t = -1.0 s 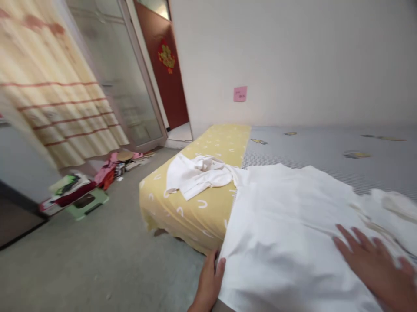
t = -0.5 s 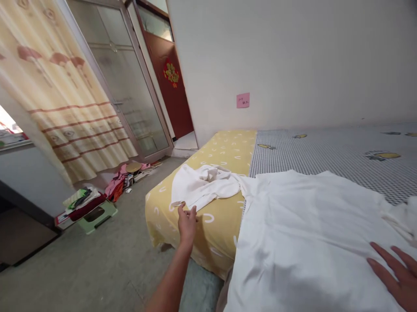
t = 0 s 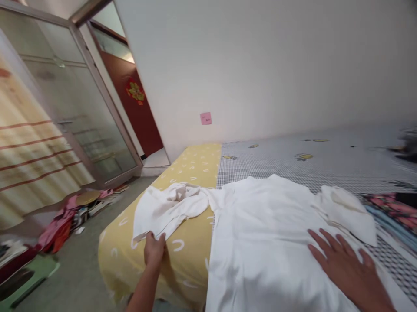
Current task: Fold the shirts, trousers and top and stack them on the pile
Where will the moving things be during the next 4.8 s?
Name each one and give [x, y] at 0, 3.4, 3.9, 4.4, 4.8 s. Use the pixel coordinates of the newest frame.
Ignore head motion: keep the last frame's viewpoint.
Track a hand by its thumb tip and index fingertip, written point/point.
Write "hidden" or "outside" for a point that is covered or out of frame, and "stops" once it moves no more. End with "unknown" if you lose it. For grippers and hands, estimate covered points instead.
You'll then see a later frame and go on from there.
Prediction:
white long-sleeved shirt: [270, 243] [314, 269] [305, 263] [299, 264] [297, 267]
left hand: [163, 231]/[157, 232] outside outside unknown

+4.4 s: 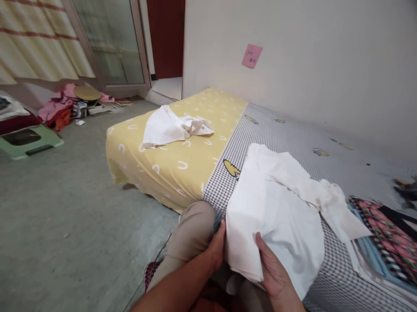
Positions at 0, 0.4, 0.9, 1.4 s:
right hand: [250, 232]/[238, 229] [246, 231]/[234, 229] [245, 242]/[239, 230] [247, 249]/[243, 233]

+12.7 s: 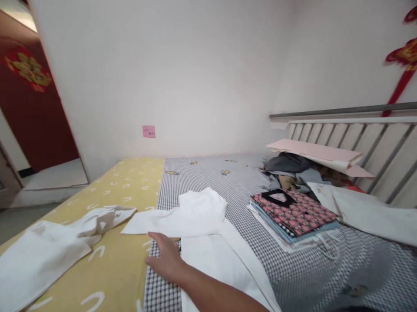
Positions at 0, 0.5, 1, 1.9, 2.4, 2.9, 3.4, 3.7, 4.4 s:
white long-sleeved shirt: hidden [217, 271] [218, 271] [215, 269] [215, 266] [212, 266] [210, 262] [214, 260] [215, 266]
right hand: [149, 262]/[150, 233] outside [291, 308]/outside [228, 241]/[224, 234] [212, 221]/[211, 214] [253, 285]/[257, 296] [248, 286]/[250, 293] unknown

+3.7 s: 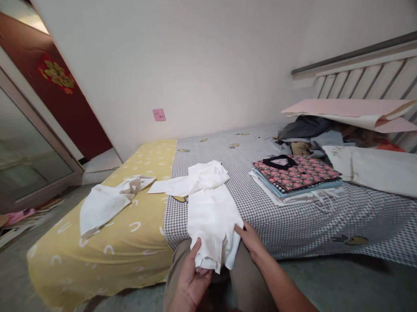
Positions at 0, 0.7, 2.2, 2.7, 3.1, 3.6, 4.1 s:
white long-sleeved shirt: [211, 208] [213, 213] [213, 218] [213, 220] [215, 218] [216, 220] [209, 211]
left hand: [201, 238]/[199, 250] [183, 280]/[182, 286] [214, 245]/[218, 246] [232, 248]/[228, 253] [250, 255]/[249, 245] [230, 263]/[229, 257] [186, 226]/[191, 226]

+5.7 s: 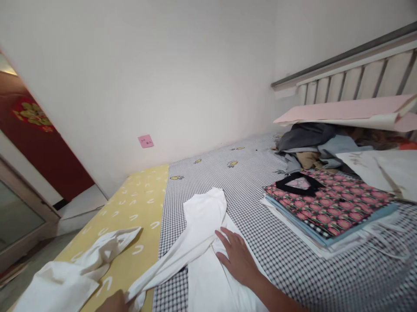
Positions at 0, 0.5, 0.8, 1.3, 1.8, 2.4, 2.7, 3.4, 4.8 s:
white long-sleeved shirt: [212, 258] [208, 249] [213, 250] [214, 254] [213, 251] [210, 249] [210, 248] [215, 265] [216, 257]
right hand: [220, 253]/[215, 234] [219, 251]/[214, 245] [238, 206]/[230, 201] [222, 193]/[219, 194] unknown

